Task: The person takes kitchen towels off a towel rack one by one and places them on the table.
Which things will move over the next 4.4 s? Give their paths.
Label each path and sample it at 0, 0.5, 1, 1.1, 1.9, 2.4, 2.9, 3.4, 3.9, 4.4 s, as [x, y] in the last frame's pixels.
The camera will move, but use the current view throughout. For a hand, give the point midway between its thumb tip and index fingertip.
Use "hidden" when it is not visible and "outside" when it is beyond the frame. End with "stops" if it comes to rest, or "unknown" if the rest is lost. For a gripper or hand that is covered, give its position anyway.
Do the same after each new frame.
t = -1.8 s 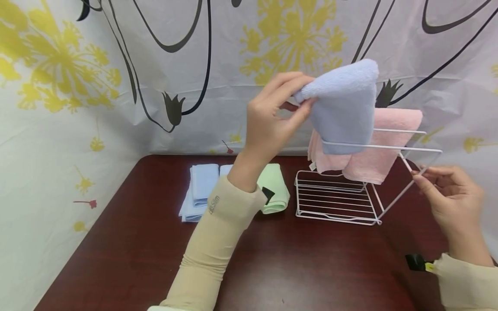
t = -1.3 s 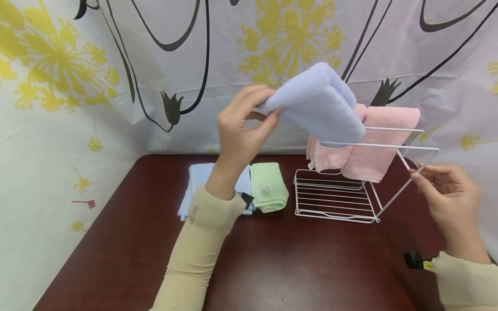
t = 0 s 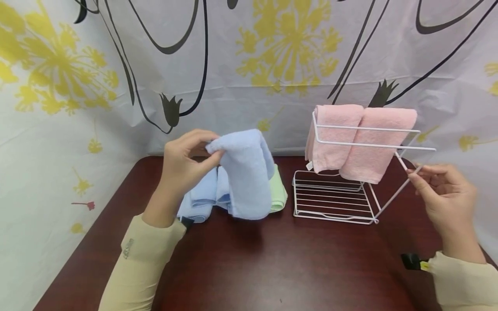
light blue towel: [247, 171] hidden [211, 221] [209, 224] [200, 237] [200, 238] [198, 241] stops
left hand: [225, 146] [200, 165] [193, 191] [192, 196] [195, 203] [196, 206] [195, 205] [199, 186] [237, 151] [287, 118]

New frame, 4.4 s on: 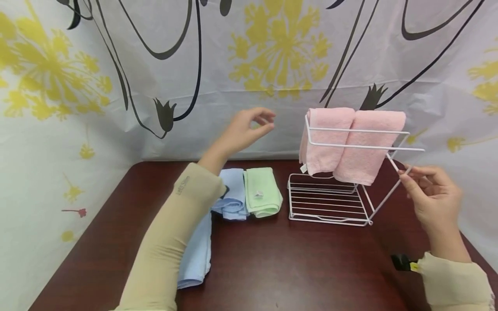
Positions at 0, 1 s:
left hand: [280, 120] [328, 111]

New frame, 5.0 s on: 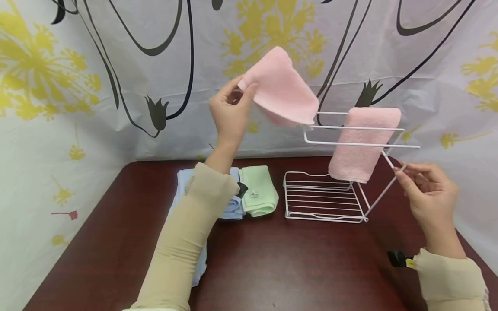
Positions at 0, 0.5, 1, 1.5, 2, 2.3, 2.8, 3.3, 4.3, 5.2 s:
pink towel with white tag: [282, 88] [255, 111] [237, 142] [228, 170] [225, 204] [225, 224] [232, 248] [229, 237] [231, 242] [232, 244]
left hand: [257, 79] [235, 92] [220, 120] [210, 147] [208, 178] [210, 195] [221, 212] [218, 206] [221, 212] [216, 196]

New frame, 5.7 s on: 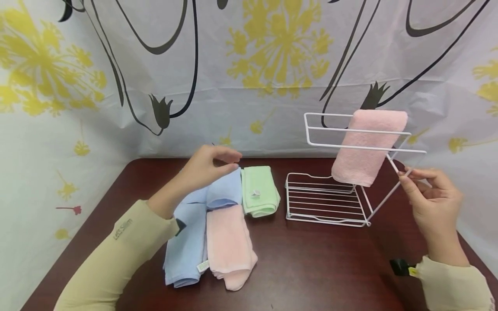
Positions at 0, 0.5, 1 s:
left hand: [244, 162] [289, 130] [350, 110]

